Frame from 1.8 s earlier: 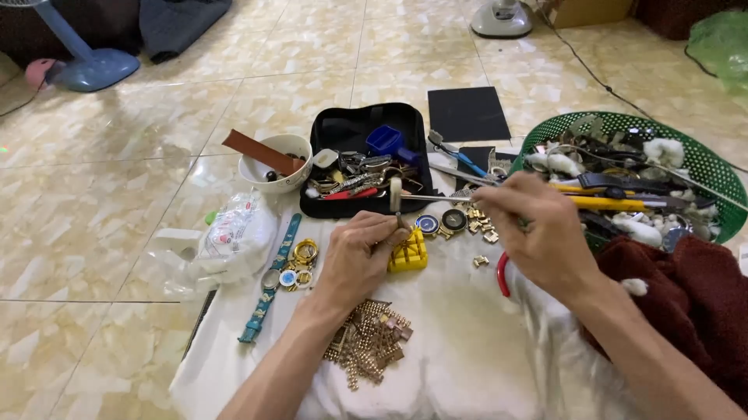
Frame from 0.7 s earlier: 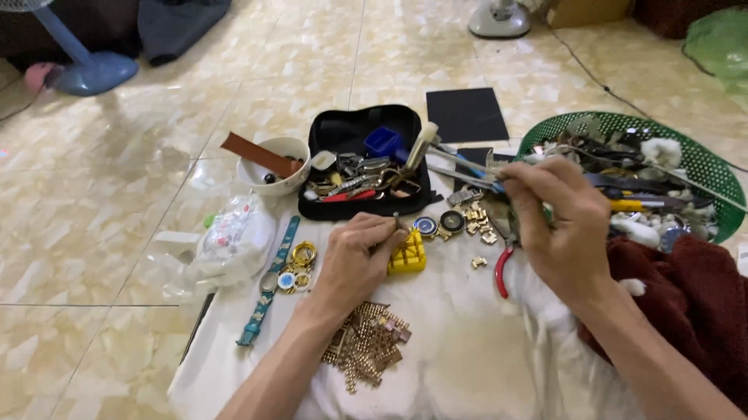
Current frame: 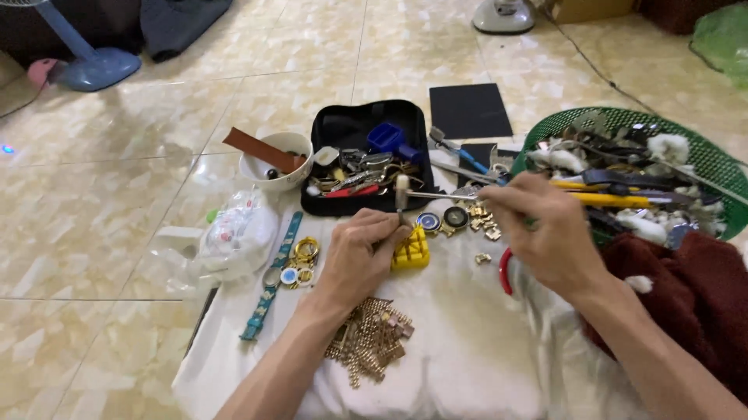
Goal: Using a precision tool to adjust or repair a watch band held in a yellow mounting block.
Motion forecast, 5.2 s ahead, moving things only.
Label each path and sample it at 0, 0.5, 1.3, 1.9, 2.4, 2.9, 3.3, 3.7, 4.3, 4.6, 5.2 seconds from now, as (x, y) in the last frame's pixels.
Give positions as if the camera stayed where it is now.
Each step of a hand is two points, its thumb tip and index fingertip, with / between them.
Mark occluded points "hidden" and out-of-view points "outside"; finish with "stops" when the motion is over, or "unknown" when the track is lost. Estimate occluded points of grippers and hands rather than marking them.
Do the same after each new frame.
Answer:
small watchmaker's hammer: (453, 197) (471, 163) (469, 165) (471, 162) (455, 197) (471, 173) (467, 177) (457, 196) (452, 226) (468, 230) (468, 230)
thin metal pin punch: (400, 218) (399, 218) (399, 217) (399, 216) (403, 216) (400, 222) (402, 223) (401, 222) (382, 205) (373, 197) (357, 196)
gold link watch band: (406, 236) (404, 238) (405, 235) (405, 235) (408, 233) (406, 237) (407, 235) (404, 234) (380, 228) (381, 227) (379, 221)
left hand: (405, 231)/(410, 222) (404, 238)/(408, 224) (406, 235)/(410, 225) (406, 235)/(410, 222) (408, 234)/(410, 221) (406, 235)/(408, 229) (408, 236)/(408, 231) (407, 233)/(405, 222) (395, 217)/(389, 204) (378, 205)/(372, 195) (371, 202)/(368, 203)
right hand: (486, 202)/(477, 199) (511, 183)/(505, 169) (511, 180)/(505, 163) (509, 179)/(503, 162) (494, 206)/(482, 197) (509, 187)/(503, 170) (501, 193)/(491, 181) (486, 205)/(475, 202) (453, 228)/(455, 210) (398, 235)/(402, 230) (395, 233)/(395, 239)

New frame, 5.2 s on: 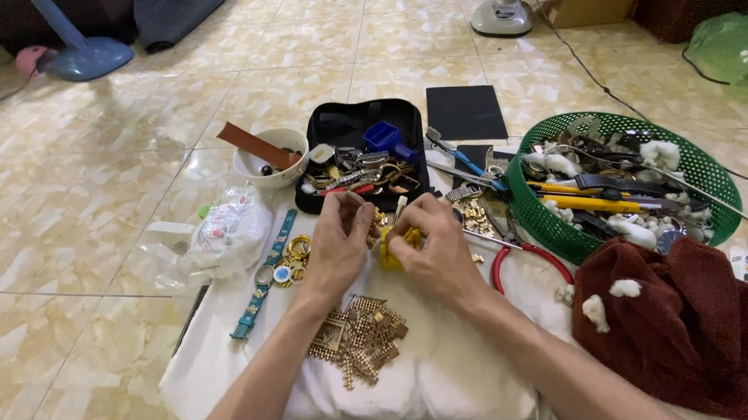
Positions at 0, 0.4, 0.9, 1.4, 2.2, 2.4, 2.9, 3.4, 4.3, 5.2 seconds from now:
thin metal pin punch: (356, 196) (313, 179) (314, 182) hidden hidden hidden hidden hidden (361, 193) (346, 191)
gold link watch band: (379, 222) (332, 192) (337, 196) (367, 232) stops
left hand: (371, 203)/(367, 204) (318, 179)/(318, 182) (324, 182)/(322, 184) (360, 201)/(359, 201) (359, 198)/(366, 203) (360, 196)/(361, 207) (360, 200)/(366, 208) (358, 194)/(369, 199) (354, 193)/(366, 188) (356, 193)/(358, 197)
right hand: (394, 235)/(394, 240) (353, 252)/(357, 249) (343, 225)/(349, 219) (372, 219)/(370, 218) (375, 224)/(371, 226) (373, 225)/(369, 226) (376, 230)/(375, 232) (376, 221)/(377, 227) (376, 223)/(377, 227) (379, 214)/(378, 220)

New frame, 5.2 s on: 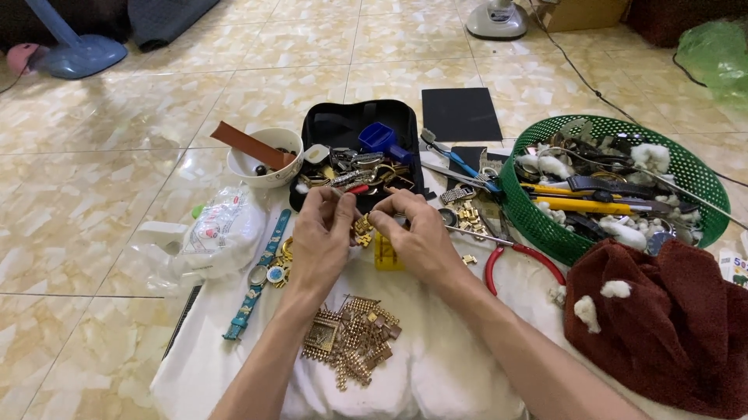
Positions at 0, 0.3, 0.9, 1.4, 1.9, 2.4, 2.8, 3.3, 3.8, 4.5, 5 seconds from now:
thin metal pin punch: (339, 191) (328, 191) (337, 194) (361, 203) (379, 212) (403, 214) stops
gold link watch band: (361, 228) (356, 225) (362, 227) (384, 226) (391, 232) (399, 232) stops
left hand: (349, 193)/(351, 197) (338, 190)/(340, 194) (347, 194)/(348, 198) (374, 204)/(369, 208) (383, 211)/(377, 213) (402, 217)/(400, 218) (404, 217)/(395, 220) (405, 217)/(400, 218) (407, 220)/(403, 221) stops
right hand: (372, 215)/(371, 220) (370, 222)/(368, 222) (365, 225)/(363, 209) (399, 237)/(390, 226) (408, 246)/(398, 231) (421, 244)/(414, 228) (421, 248)/(415, 230) (424, 247)/(413, 228) (420, 246)/(411, 228) (410, 264)/(402, 214) (399, 266)/(400, 214)

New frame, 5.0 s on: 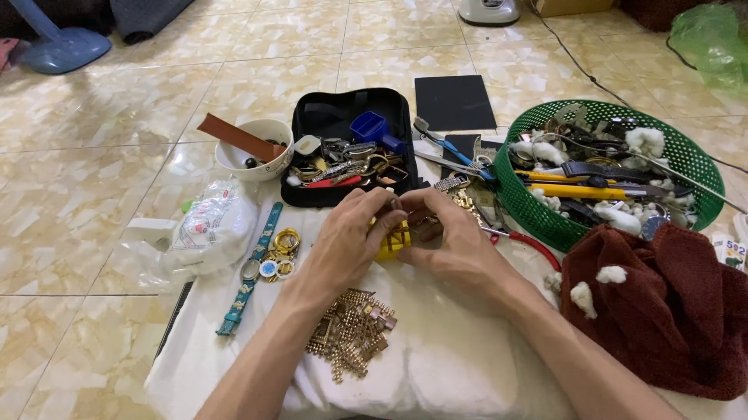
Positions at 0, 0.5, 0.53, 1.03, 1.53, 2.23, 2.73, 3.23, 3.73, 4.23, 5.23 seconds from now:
small watchmaker's hammer: (491, 231) (491, 231) (491, 231) (491, 231) (491, 231) (441, 217) (454, 193) (453, 192) (456, 192) (461, 177) (450, 193)
right hand: (391, 257)/(392, 204) (394, 257)/(396, 203) (394, 257)/(396, 203) (394, 257)/(397, 203) (390, 259)/(394, 202) (454, 224)/(454, 213) (480, 210)/(468, 203) (491, 203)/(479, 190) stops

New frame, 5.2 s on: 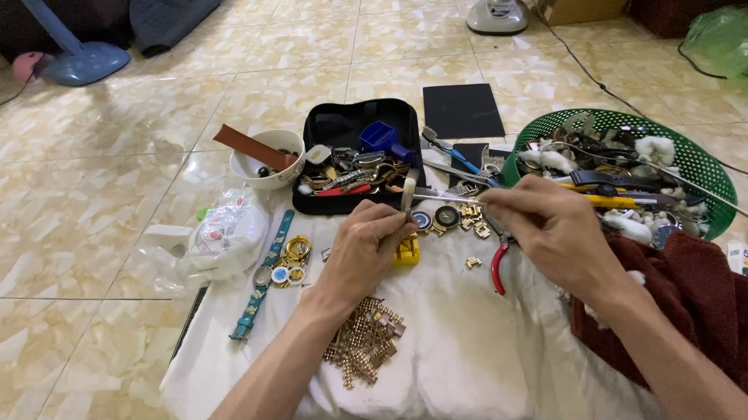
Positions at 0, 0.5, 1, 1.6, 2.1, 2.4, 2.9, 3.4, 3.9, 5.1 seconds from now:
small watchmaker's hammer: (458, 199) (467, 175) (469, 173) (469, 188) (452, 226) (451, 229) (458, 235) stops
thin metal pin punch: (408, 217) (407, 215) (410, 213) (408, 221) (402, 220) (380, 203) (364, 194) (305, 175) (324, 179) (326, 185)
gold link watch band: (404, 239) (404, 239) (405, 238) (403, 242) (396, 235) (393, 226) (380, 218) (328, 194) (343, 203) (352, 219)
left hand: (414, 229)/(416, 221) (413, 230)/(415, 221) (414, 230)/(415, 221) (414, 235)/(415, 227) (414, 230)/(417, 218) (397, 214)/(400, 200) (373, 200)/(380, 193) (320, 178)/(326, 173) (336, 185)/(344, 185) (340, 187)/(343, 192)
right hand: (498, 206)/(484, 198) (498, 202)/(481, 196) (505, 201)/(494, 187) (507, 210)/(495, 193) (479, 228)/(460, 222) (460, 237)/(453, 225) (393, 223)/(390, 224) (352, 253)/(354, 250) (351, 212)/(361, 210) (367, 214)/(368, 214)

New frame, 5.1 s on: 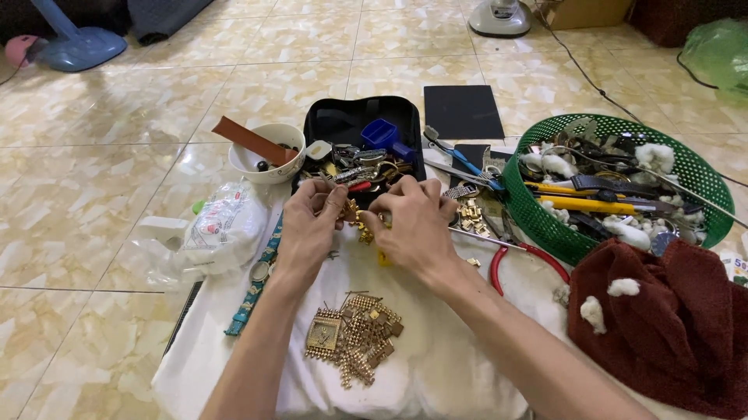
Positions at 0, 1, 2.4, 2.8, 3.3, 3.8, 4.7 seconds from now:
thin metal pin punch: (330, 182) (390, 196) (399, 211) (404, 217) (410, 219) (406, 214) (412, 215)
gold link watch band: (354, 217) (404, 225) (403, 229) stops
left hand: (344, 184)/(346, 190) (408, 211)/(397, 214) (406, 214)/(407, 214) (407, 219)/(408, 217) (408, 217)/(408, 215) (410, 220)/(412, 213) (417, 222)/(421, 212)
right hand: (370, 212)/(371, 213) (420, 234)/(415, 233) (419, 240)/(418, 235) (424, 240)/(421, 236) (424, 240)/(422, 237) (422, 239)/(421, 235) (460, 232)/(459, 228)

